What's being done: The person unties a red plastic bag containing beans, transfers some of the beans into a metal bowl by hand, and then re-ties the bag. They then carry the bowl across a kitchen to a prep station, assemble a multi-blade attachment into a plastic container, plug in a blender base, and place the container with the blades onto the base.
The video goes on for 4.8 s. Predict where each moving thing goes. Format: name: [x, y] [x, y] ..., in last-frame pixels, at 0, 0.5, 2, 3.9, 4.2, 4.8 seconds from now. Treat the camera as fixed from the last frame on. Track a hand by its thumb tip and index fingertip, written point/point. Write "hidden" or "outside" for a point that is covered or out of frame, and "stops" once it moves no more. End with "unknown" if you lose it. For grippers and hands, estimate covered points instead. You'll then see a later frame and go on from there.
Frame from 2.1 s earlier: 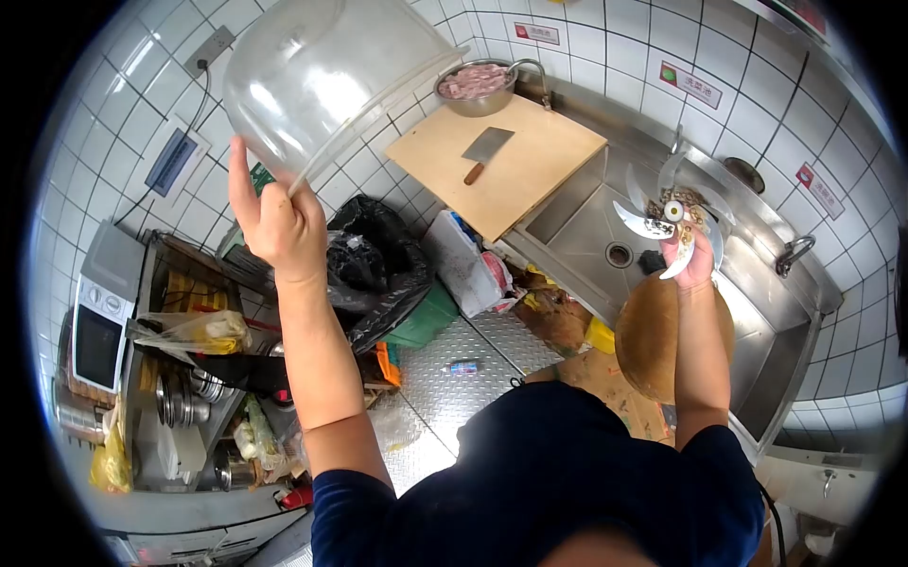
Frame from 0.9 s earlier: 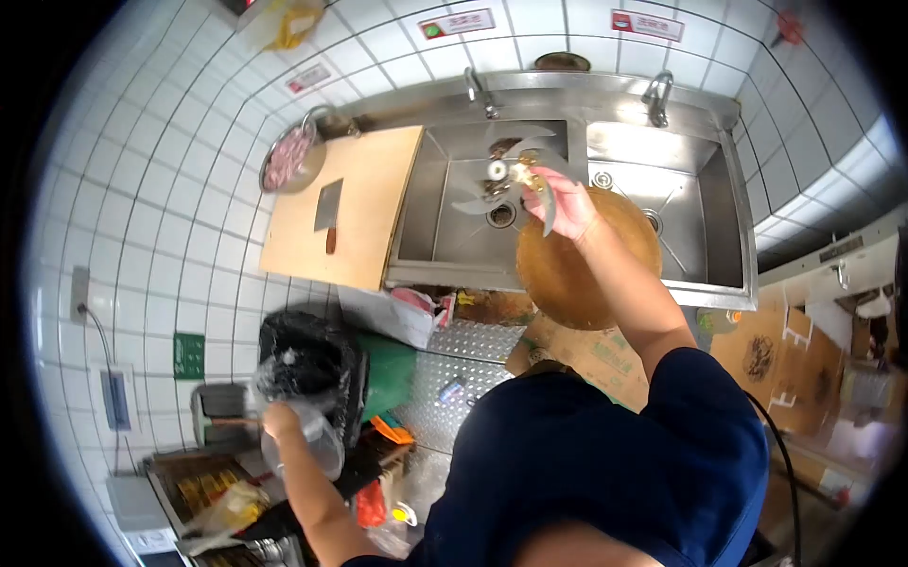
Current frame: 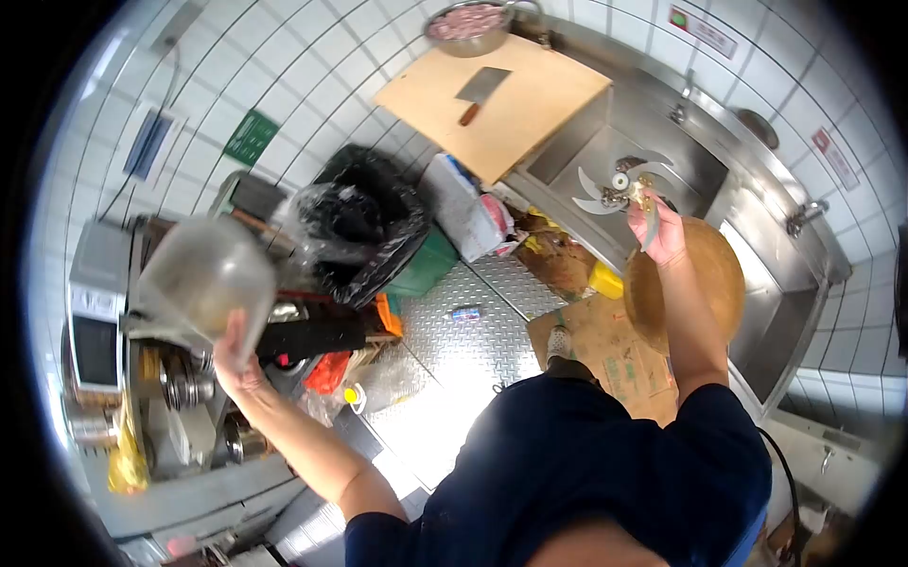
clear plastic chopper container: [207, 283] [361, 465] [323, 564] outside outside outside
multi-blade attachment: [624, 186] [452, 301] [252, 506] [269, 551] outside [281, 565]
left hand: [238, 334]/[238, 315] [339, 481]/[342, 481] outside outside outside outside
right hand: [654, 205]/[640, 190] [483, 305]/[467, 296] [247, 498]/[250, 502] [268, 557]/[267, 554] outside [275, 564]/[273, 561]

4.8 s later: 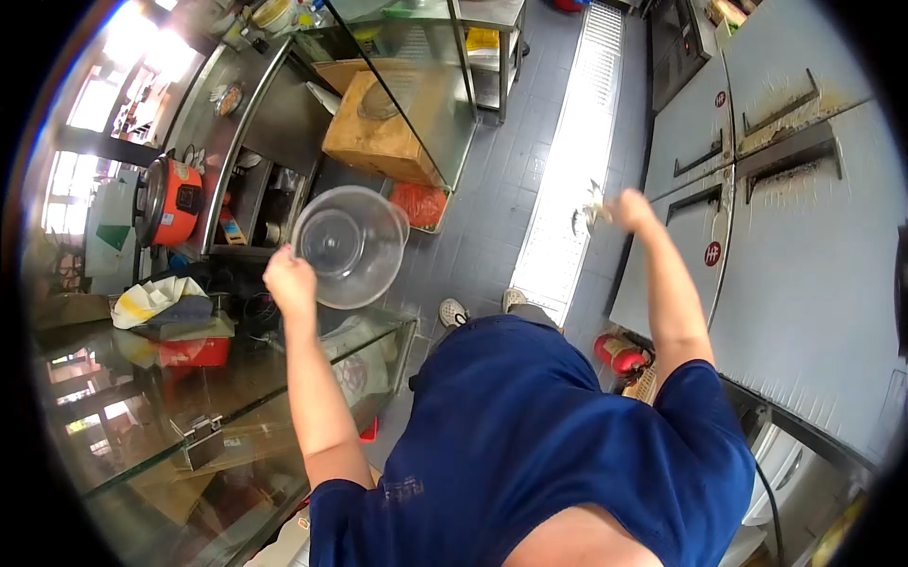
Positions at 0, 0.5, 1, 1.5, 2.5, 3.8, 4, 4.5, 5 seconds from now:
clear plastic chopper container: [349, 247] [345, 276] [337, 284] [386, 225] [302, 210] [288, 135] [284, 135] [286, 140] [284, 147]
multi-blade attachment: [593, 213] [603, 217] [616, 213] [437, 186] [302, 213] [284, 142] [277, 139] [279, 140] [275, 155]
left hand: [291, 260]/[291, 251] [310, 262]/[310, 260] [305, 269]/[306, 272] [347, 251]/[346, 265] [286, 244]/[287, 256] [271, 171]/[271, 178] [267, 170]/[267, 175] [269, 173]/[268, 176] [272, 181]/[274, 187]
right hand: [608, 205]/[618, 206] [616, 205]/[628, 202] [620, 193]/[629, 191] [482, 182]/[484, 171] [318, 215]/[318, 211] [288, 145]/[299, 134] [288, 141]/[289, 134] [280, 145]/[292, 130] [284, 149]/[285, 141]

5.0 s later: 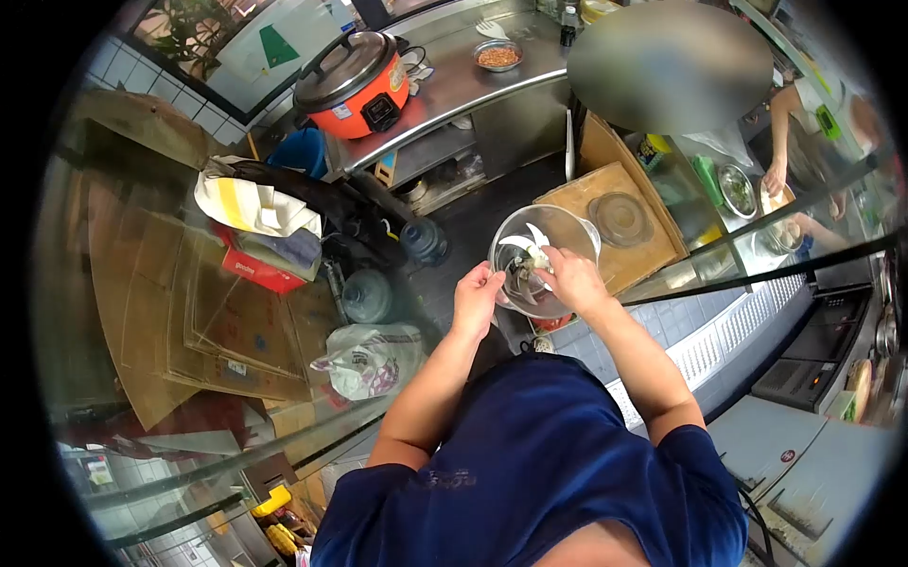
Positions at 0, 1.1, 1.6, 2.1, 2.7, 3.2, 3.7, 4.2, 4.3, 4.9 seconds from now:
clear plastic chopper container: [543, 259] [504, 199] [502, 229] [483, 237] [478, 240] [480, 241] [485, 234] [502, 186] [503, 177] [525, 59]
multi-blade attachment: [529, 258] [505, 200] [502, 231] [482, 240] [478, 243] [480, 244] [485, 236] [501, 186] [501, 176] [517, 65]
blue and steel blender motor base: hidden hidden hidden hidden [443, 112] [442, 118] [442, 123] [441, 166] [440, 168] [424, 106]
left hand: [500, 273]/[498, 283] [440, 189]/[434, 194] [433, 197]/[428, 195] [444, 163]/[436, 154] [435, 137]/[432, 129] [449, 112]/[445, 108] [440, 124]/[435, 123] [433, 180]/[430, 179] [430, 185]/[427, 183] [414, 128]/[408, 127]
right hand: [544, 267]/[551, 255] [530, 236]/[529, 240] [523, 262]/[527, 260] [496, 268]/[502, 265] [490, 269]/[497, 267] [492, 270]/[499, 269] [497, 263]/[503, 261] [522, 215]/[524, 215] [525, 205]/[526, 205] [548, 88]/[545, 89]

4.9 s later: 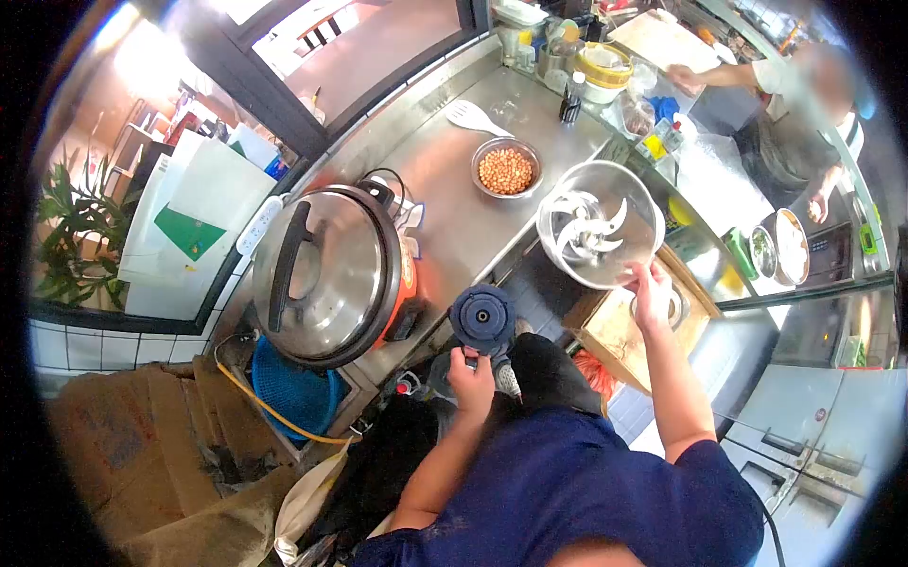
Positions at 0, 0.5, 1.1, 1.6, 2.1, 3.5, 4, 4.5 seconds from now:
clear plastic chopper container: [600, 223] [520, 100] [495, 82] stops
multi-blade attachment: [589, 230] [515, 111] [495, 91] stops
blue and steel blender motor base: [482, 319] [463, 234] [437, 156] [431, 151] stops
black power cord: hidden [499, 286] [484, 195] [484, 204] [465, 215] [441, 213] [438, 183] [468, 132]
left hand: [482, 354]/[474, 356] [463, 271]/[455, 275] [445, 185]/[439, 188] [446, 179]/[432, 178] [459, 220]/[443, 223] [455, 224]/[464, 221] [406, 162]/[412, 161] [493, 149]/[489, 151]
right hand: [636, 264]/[629, 262] [562, 125]/[559, 131] [522, 94]/[522, 102] [486, 121]/[489, 116] [466, 192]/[467, 191] [434, 195]/[445, 208] [463, 178]/[467, 179] [484, 140]/[484, 111]

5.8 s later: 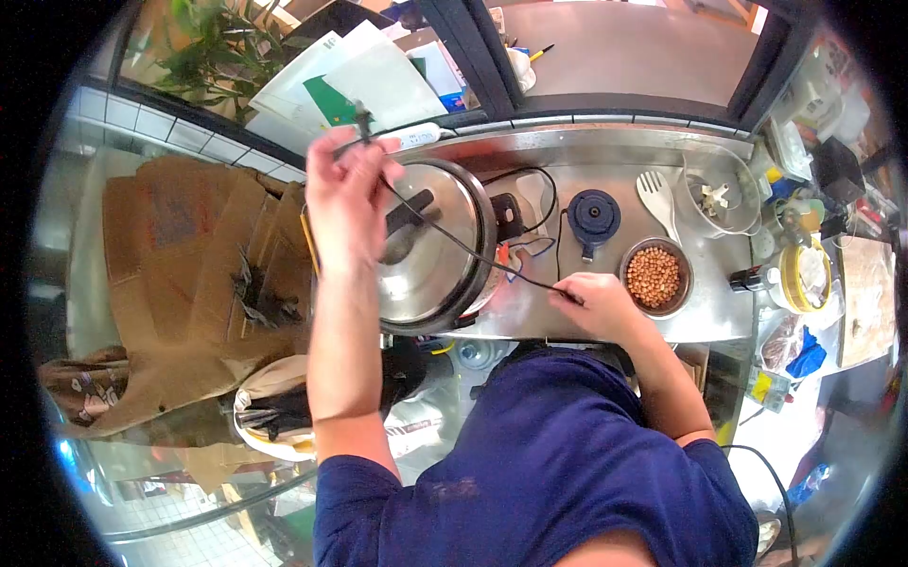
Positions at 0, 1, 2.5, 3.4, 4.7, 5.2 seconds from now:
black power cord: [475, 255] [480, 163] [481, 176] [541, 235] stops
left hand: [374, 148]/[359, 134] [393, 150]/[391, 156] [403, 142]/[389, 146] [430, 125]/[427, 102] [532, 337]/[536, 316] [316, 543]/[292, 540]
right hand: [558, 300]/[560, 291] [512, 151]/[510, 146] [506, 164]/[506, 160] [603, 263]/[606, 258] [698, 270]/[699, 276] [650, 366]/[666, 371]

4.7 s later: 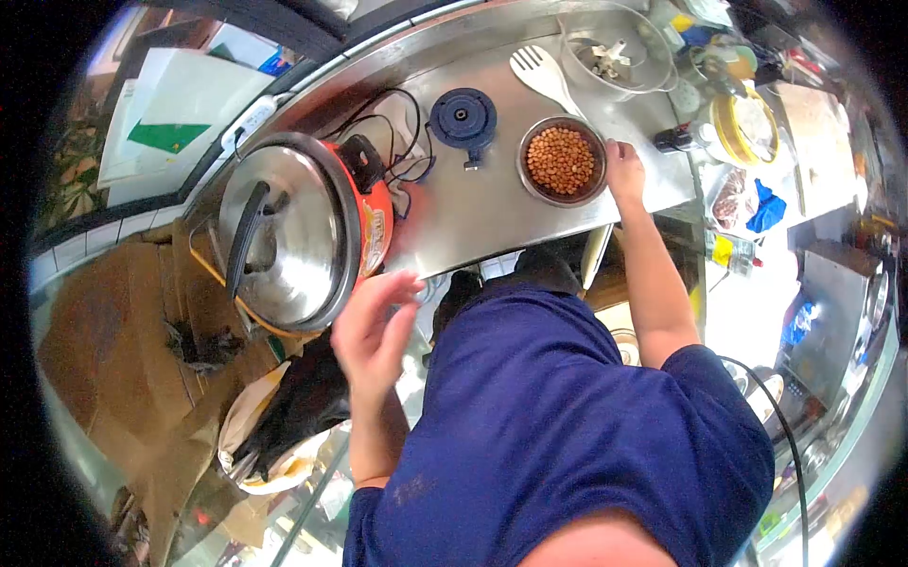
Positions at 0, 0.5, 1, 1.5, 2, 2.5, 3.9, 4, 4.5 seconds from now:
metal bowl for beans: [562, 160] [562, 160] [562, 160] [562, 160] [562, 160] [562, 160] [632, 13] [646, 19] [645, 255]
round clear plastic lid: [624, 347] [624, 347] [624, 347] [624, 347] [611, 355] [604, 358] [580, 361] [582, 362] [587, 378]
left hand: [407, 312]/[406, 282] outside outside [488, 481]/[506, 464] [481, 360]/[485, 356] [533, 229]/[527, 216] [602, 13]/outside [612, 18]/outside [612, 259]/[620, 225]
right hand: [612, 142]/[616, 146] [586, 261]/[607, 261] [549, 383]/[563, 386] [577, 371]/[597, 374] [595, 361]/[616, 348] [583, 351]/[609, 359] [578, 369]/[572, 361] [579, 372]/[573, 363] [583, 392]/[576, 389]

